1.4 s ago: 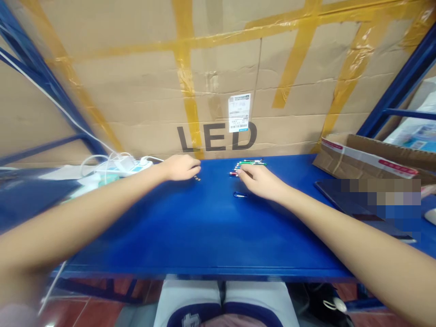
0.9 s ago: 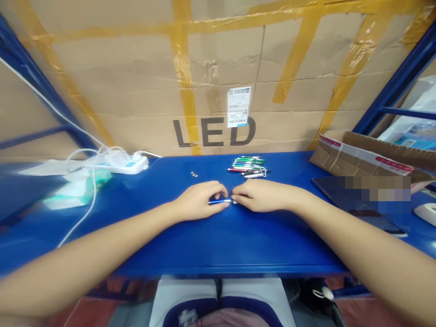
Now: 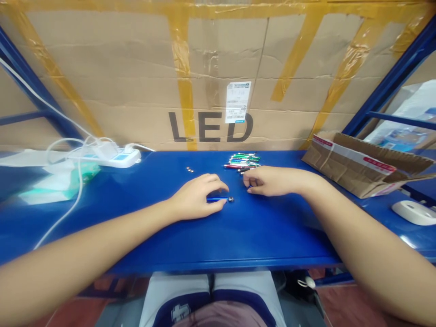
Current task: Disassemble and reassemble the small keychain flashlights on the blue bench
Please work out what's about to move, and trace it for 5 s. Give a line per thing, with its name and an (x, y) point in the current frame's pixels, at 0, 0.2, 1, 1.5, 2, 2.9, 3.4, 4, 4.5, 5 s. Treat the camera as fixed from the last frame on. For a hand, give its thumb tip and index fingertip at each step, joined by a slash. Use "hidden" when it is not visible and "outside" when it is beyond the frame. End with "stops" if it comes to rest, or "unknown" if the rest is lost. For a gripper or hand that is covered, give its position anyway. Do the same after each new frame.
silver flashlight body: (245, 173) (246, 173) (228, 178) (215, 171) (213, 181) (213, 182) (214, 189) (207, 177) (208, 178) (212, 179)
silver carabiner clip: hidden hidden hidden (228, 169) (225, 179) (222, 170) (222, 184) (221, 171) (222, 174) (222, 179)
left hand: (224, 201)/(229, 193) (224, 196)/(226, 190) (222, 177)/(222, 175) (214, 170)/(218, 176) (222, 182)/(225, 180) (223, 184)/(224, 181) (217, 191)/(211, 192) (216, 176)/(218, 173) (218, 175)/(217, 180) (219, 177)/(214, 187)
right hand: (251, 192)/(250, 191) (258, 184)/(254, 185) (227, 180)/(224, 177) (226, 172)/(232, 182) (225, 173)/(238, 187) (219, 177)/(229, 189) (222, 176)/(233, 189) (226, 171)/(230, 179) (225, 174)/(230, 181) (221, 186)/(229, 189)

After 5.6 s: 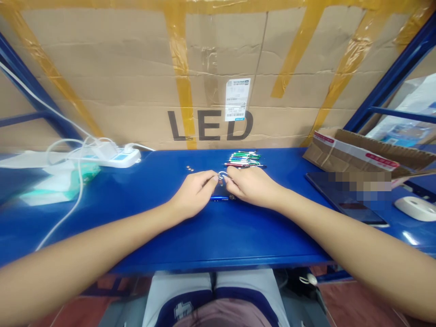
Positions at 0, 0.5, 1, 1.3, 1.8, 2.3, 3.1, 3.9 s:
silver carabiner clip: (223, 175) (224, 171) (226, 168) (226, 168) (225, 168) (228, 167) (247, 182) (249, 191)
blue carabiner clip: hidden hidden hidden hidden hidden hidden (260, 192) (265, 199)
left hand: (219, 176)/(219, 189) (226, 186)/(223, 166) (225, 180)/(222, 164) (224, 179)/(223, 165) (224, 179)/(223, 166) (225, 185)/(224, 165) (221, 184)/(224, 177) (221, 185)/(224, 179)
right hand: (224, 180)/(230, 180) (225, 175)/(231, 175) (227, 172)/(231, 175) (227, 171)/(230, 174) (227, 172)/(230, 176) (231, 167)/(235, 175) (245, 180)/(254, 184) (253, 194)/(264, 193)

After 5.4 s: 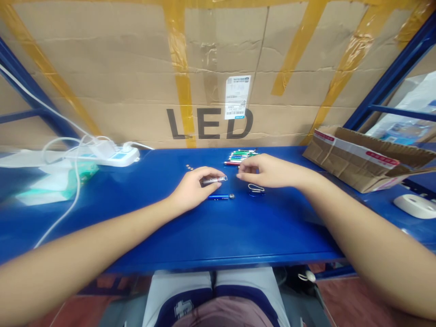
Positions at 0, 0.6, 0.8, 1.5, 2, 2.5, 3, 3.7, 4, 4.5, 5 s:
silver flashlight body: (213, 181) (213, 178) (214, 180) (220, 179) (217, 184) (209, 171) (208, 175) (219, 175) (220, 177) (198, 170) (184, 167)
silver flashlight end cap: (223, 178) (223, 175) (224, 176) (225, 176) (226, 179) (213, 165) (214, 167) (223, 171) (225, 170) hidden hidden
left hand: (221, 183)/(224, 177) (224, 179)/(225, 179) (225, 180)/(224, 187) (226, 175)/(224, 187) (223, 180)/(215, 190) (213, 163)/(204, 180) (215, 165)/(204, 181) (223, 175)/(225, 181) (223, 170)/(224, 185) (194, 158)/(190, 168) (187, 167)/(182, 168)
right hand: (238, 179)/(245, 182) (224, 168)/(233, 179) (224, 169)/(233, 180) (227, 175)/(229, 182) (229, 178)/(229, 186) (226, 176)/(223, 179) (226, 202)/(224, 199) (224, 168)/(230, 179) (227, 168)/(230, 176) (236, 152)/(245, 164) (234, 156)/(242, 166)

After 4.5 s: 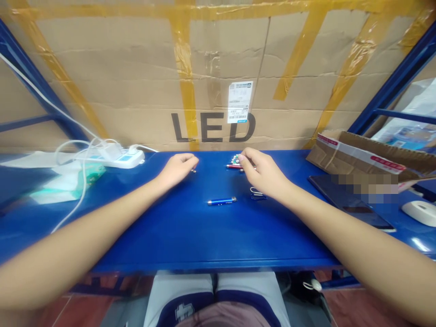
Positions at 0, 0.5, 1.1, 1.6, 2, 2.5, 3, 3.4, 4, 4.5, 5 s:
silver flashlight body: (200, 172) (188, 169) (189, 169) (188, 168) (189, 169) (194, 167) (205, 180) (217, 186) (218, 193) stops
left hand: (197, 161)/(194, 170) (191, 169)/(185, 171) (192, 173)/(188, 168) (189, 174)/(187, 168) (192, 173)/(186, 171) (195, 162)/(190, 173) (209, 172)/(203, 187) (222, 185)/(222, 189) (223, 200)/(231, 192) (224, 200)/(234, 190) (223, 189)/(229, 182)
right hand: (239, 156)/(248, 167) (236, 159)/(245, 170) (236, 161)/(243, 171) (235, 161)/(243, 171) (235, 162)/(242, 172) (234, 162)/(240, 172) (233, 169)/(240, 179) (235, 182)/(241, 191) (241, 188)/(239, 190) (254, 173)/(252, 169) (252, 159)/(250, 159)

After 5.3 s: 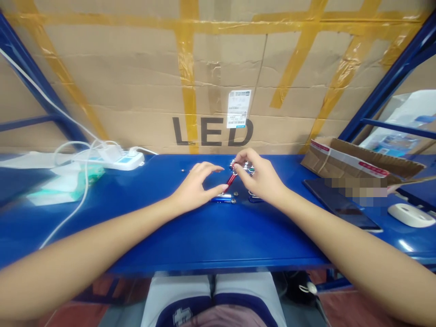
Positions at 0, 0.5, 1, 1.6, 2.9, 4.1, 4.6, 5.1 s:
red flashlight: (230, 181) (220, 179) (219, 173) (209, 178) (212, 179) (218, 183) (218, 192) (221, 189)
red carabiner clip: (235, 166) (231, 170) (231, 176) (226, 179) (227, 175) (227, 172) stops
left hand: (226, 187)/(225, 172) (224, 185)/(226, 183) (218, 177)/(222, 175) (222, 176)/(216, 182) (220, 176)/(222, 184) (225, 183)/(228, 181) (227, 184)/(228, 191) (229, 188)/(226, 191)
right hand: (236, 165)/(237, 164) (230, 169)/(230, 171) (231, 171)/(221, 170) (221, 183)/(225, 188) (229, 180)/(234, 187) (229, 176)/(231, 184) stops

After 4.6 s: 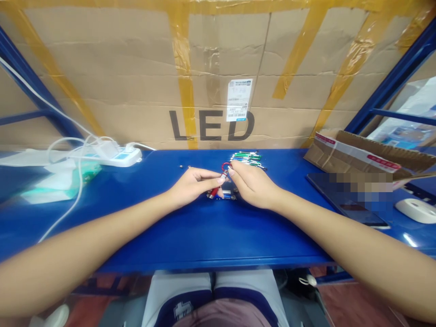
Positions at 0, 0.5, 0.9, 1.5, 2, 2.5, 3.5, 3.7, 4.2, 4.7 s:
red flashlight: (215, 190) (218, 186) (212, 178) (214, 178) (211, 177) (207, 168) (215, 176) (216, 177) (216, 178) hidden
red carabiner clip: (225, 167) (226, 167) (226, 167) (232, 161) (244, 179) (230, 173) hidden hidden hidden hidden
left hand: (226, 180)/(228, 188) (229, 184)/(226, 187) (225, 179)/(228, 177) (227, 181)/(227, 177) (225, 179)/(224, 176) (216, 167)/(209, 179) (220, 171)/(219, 184) (217, 169)/(219, 182) (218, 171)/(220, 183) (224, 176)/(224, 188)
right hand: (228, 170)/(232, 180) (228, 170)/(232, 179) (228, 168)/(233, 180) (235, 161)/(239, 173) (243, 179)/(251, 188) (227, 172)/(234, 180) (245, 179)/(254, 184) (245, 179)/(255, 182) (241, 182)/(242, 182) (225, 174)/(231, 183)

